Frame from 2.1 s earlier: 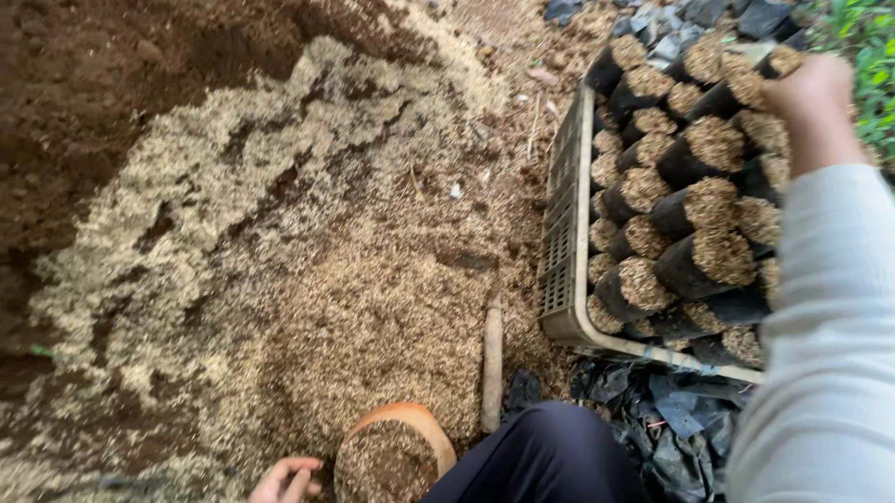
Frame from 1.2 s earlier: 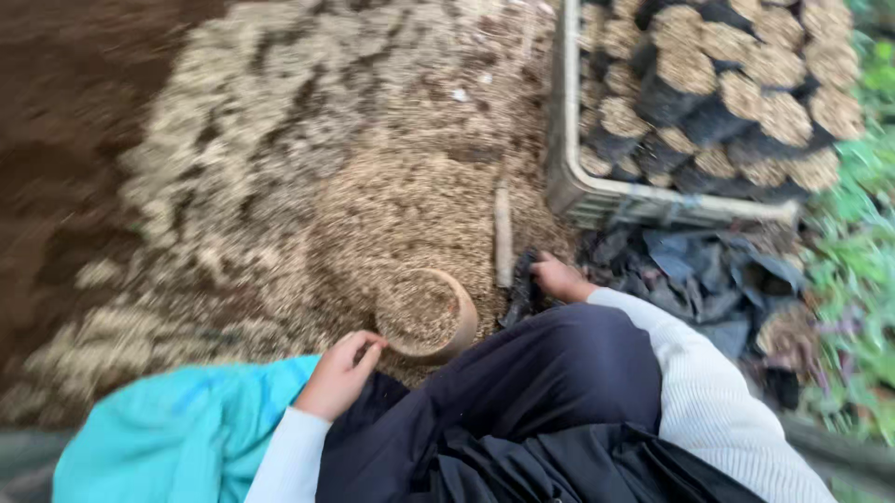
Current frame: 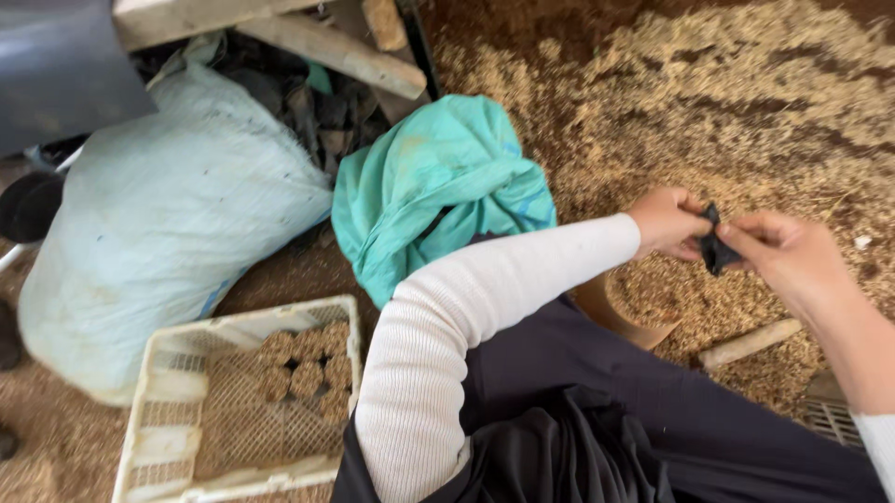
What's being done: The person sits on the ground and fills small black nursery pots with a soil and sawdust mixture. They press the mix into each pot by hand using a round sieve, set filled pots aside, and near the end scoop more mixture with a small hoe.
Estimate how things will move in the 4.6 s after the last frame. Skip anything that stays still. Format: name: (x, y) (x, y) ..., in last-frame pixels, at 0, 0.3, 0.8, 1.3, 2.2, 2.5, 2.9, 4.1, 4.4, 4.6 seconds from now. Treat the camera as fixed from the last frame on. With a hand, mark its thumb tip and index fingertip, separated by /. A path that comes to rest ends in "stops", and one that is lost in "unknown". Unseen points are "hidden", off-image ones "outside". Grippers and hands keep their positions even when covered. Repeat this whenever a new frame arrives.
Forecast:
black plastic nursery bag: (716, 242) (749, 240) (755, 227) (755, 224) (729, 221) (720, 228) (677, 225) (665, 311) (666, 319) (669, 324)
left hand: (717, 223)/(711, 213) (751, 226)/(747, 221) (754, 215)/(745, 211) (734, 218)/(722, 215) (697, 219)/(708, 197) (702, 219)/(706, 202) (662, 216)/(665, 216) (645, 300)/(658, 305) (647, 304)/(660, 309) (649, 309)/(660, 314)
right hand: (727, 235)/(724, 232) (765, 245)/(754, 245) (768, 227)/(766, 230) (756, 232)/(781, 211) (756, 229)/(767, 213) (736, 226)/(749, 214) (695, 221)/(695, 218) (726, 273)/(717, 269) (747, 271)/(731, 278) (737, 293)/(726, 291)

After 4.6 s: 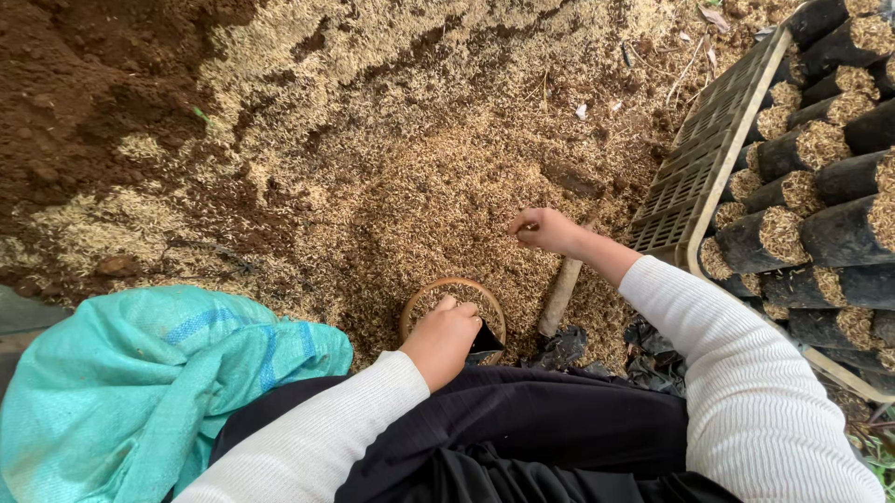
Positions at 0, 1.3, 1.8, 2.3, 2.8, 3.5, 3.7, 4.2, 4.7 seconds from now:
black plastic nursery bag: (482, 340) (473, 338) (453, 306) (448, 294) (461, 303) (464, 306) (464, 305) (447, 304) (466, 308)
left hand: (458, 341)/(470, 335) (452, 343)/(470, 326) (437, 307)/(448, 289) (451, 307)/(446, 296) (440, 313)/(450, 290) (441, 310)/(458, 287) (444, 306)/(458, 287) (444, 310)/(452, 292) (446, 305)/(458, 298)
right hand: (517, 235)/(509, 236) (390, 280)/(385, 245) (444, 251)/(437, 240) (467, 303)/(454, 269) (499, 263)/(497, 260) (456, 269)/(448, 247) (463, 269)/(456, 251) (479, 328)/(462, 306) (459, 240)/(456, 234)

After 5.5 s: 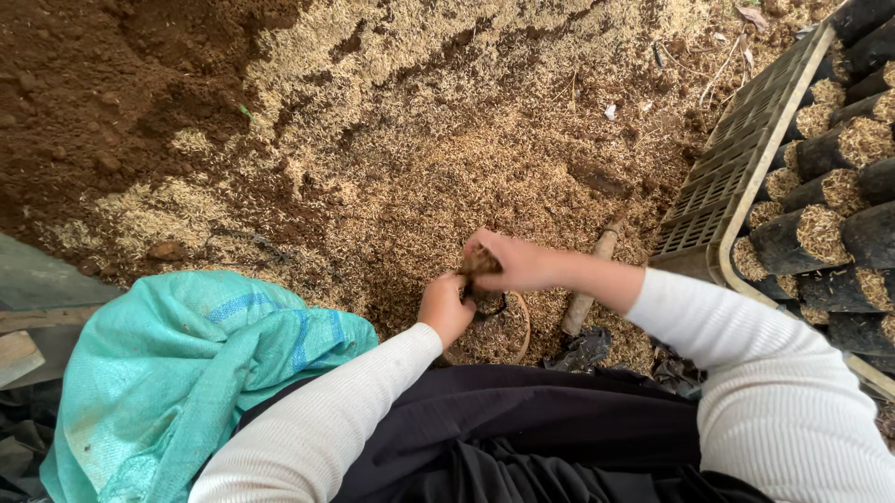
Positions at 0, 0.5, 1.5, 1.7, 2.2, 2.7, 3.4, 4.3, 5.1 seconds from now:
left hand: (466, 301)/(472, 285) (466, 305)/(476, 281) (474, 302)/(481, 291) (472, 308)/(475, 292) (472, 305)/(481, 292) (480, 314)/(473, 319) (478, 314)/(491, 333) (475, 315)/(479, 320) (476, 306)/(462, 316)
right hand: (485, 281)/(475, 264) (531, 273)/(510, 281) (493, 271)/(488, 263) (498, 297)/(485, 270) (505, 304)/(490, 303) (494, 276)/(501, 256) (507, 312)/(489, 286) (500, 317)/(482, 306) (506, 271)/(488, 275)

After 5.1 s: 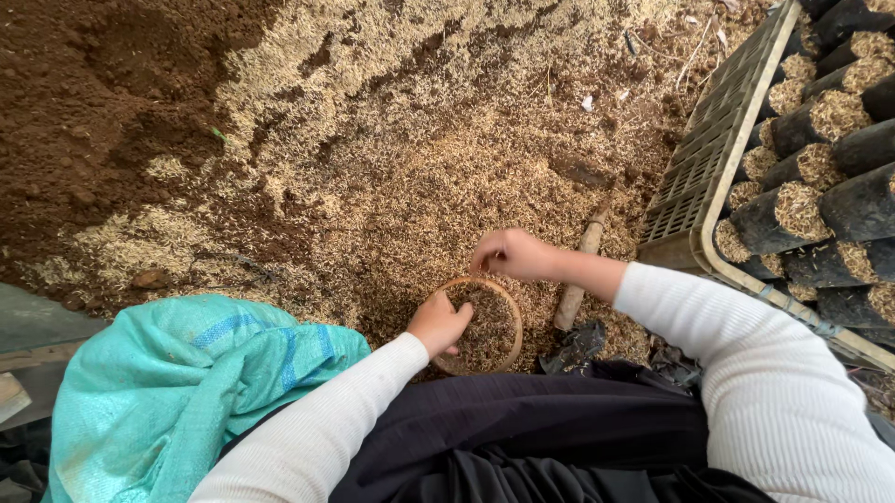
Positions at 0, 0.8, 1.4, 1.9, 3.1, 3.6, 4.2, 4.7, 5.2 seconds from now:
black plastic nursery bag: (477, 313) (482, 318) (481, 324) (479, 328) (489, 324) (484, 325) (486, 317) (484, 316) (483, 331)
left hand: (465, 308)/(452, 319) (467, 311)/(469, 323) (469, 318)/(475, 327) (468, 319)/(474, 326) (474, 316)/(479, 328) (471, 314)/(478, 326) (471, 305)/(457, 319) (473, 306)/(455, 319) (472, 322)/(473, 333)
right hand: (492, 271)/(475, 277) (487, 294)/(473, 287) (500, 314)/(480, 314) (500, 328)/(478, 323) (492, 311)/(475, 305) (499, 323)/(482, 316) (522, 251)/(523, 246) (572, 187)/(564, 156) (503, 339)/(485, 331)

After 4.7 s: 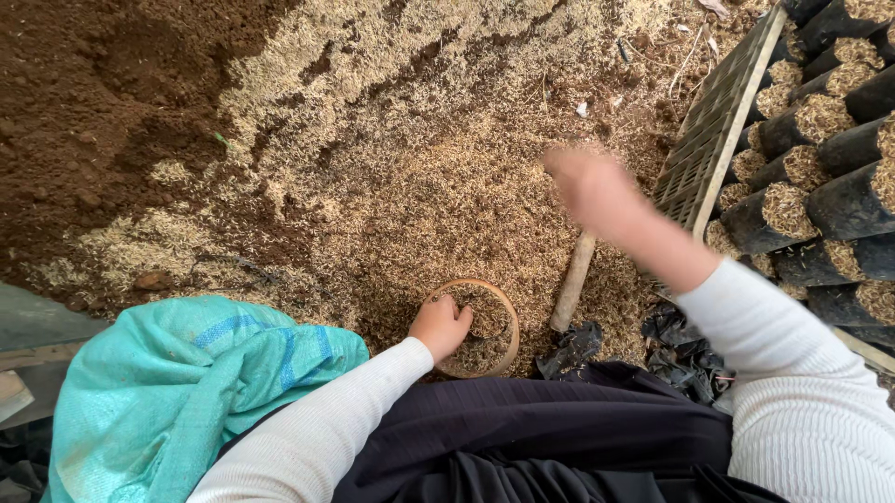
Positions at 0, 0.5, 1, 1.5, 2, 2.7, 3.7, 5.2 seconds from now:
black plastic nursery bag: (481, 319) (480, 334) (486, 335) (485, 331) (485, 325) (483, 329) (484, 332) (578, 239)
left hand: (471, 309)/(453, 322) (469, 325)/(471, 335) (473, 324)/(478, 331) (470, 324)/(475, 333) (476, 310)/(460, 314) (476, 328)/(484, 339) (473, 330)/(478, 332) (519, 265)/(522, 283)
right hand: (565, 190)/(557, 161) (499, 341)/(482, 333) (510, 321)/(478, 320) (505, 318)/(475, 315) (526, 302)/(507, 286) (492, 312)/(477, 302) (491, 317)/(473, 318) (614, 231)/(603, 238)

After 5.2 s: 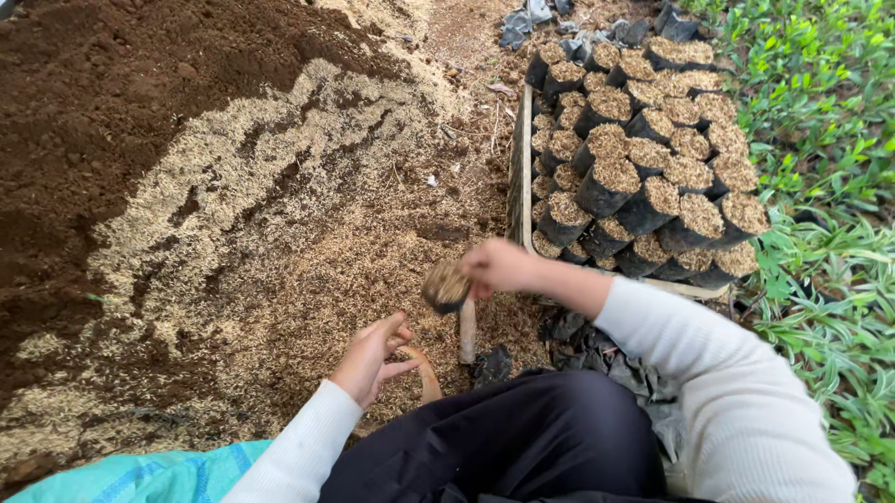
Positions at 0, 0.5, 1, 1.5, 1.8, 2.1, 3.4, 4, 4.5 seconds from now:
black plastic nursery bag: (446, 285) (617, 49) (615, 89) (609, 96) (608, 93) (555, 87) hidden hidden hidden
black plastic nursery bag: hidden hidden hidden hidden hidden hidden (426, 297) (396, 291) (348, 295)
left hand: (400, 321)/(408, 335) (396, 402)/(398, 410) (381, 424)/(387, 431) (382, 428)/(385, 436) (385, 427)/(387, 435) (365, 425)/(355, 440) (410, 348)/(387, 314) (376, 307)/(377, 295) (374, 307)/(336, 297)
right hand: (467, 269)/(463, 277) (644, 36)/(642, 45) (634, 81)/(660, 68) (620, 90)/(627, 74) (620, 85)/(642, 74) (577, 89)/(576, 82) (438, 303)/(424, 298) (405, 290)/(406, 281) (360, 300)/(357, 297)

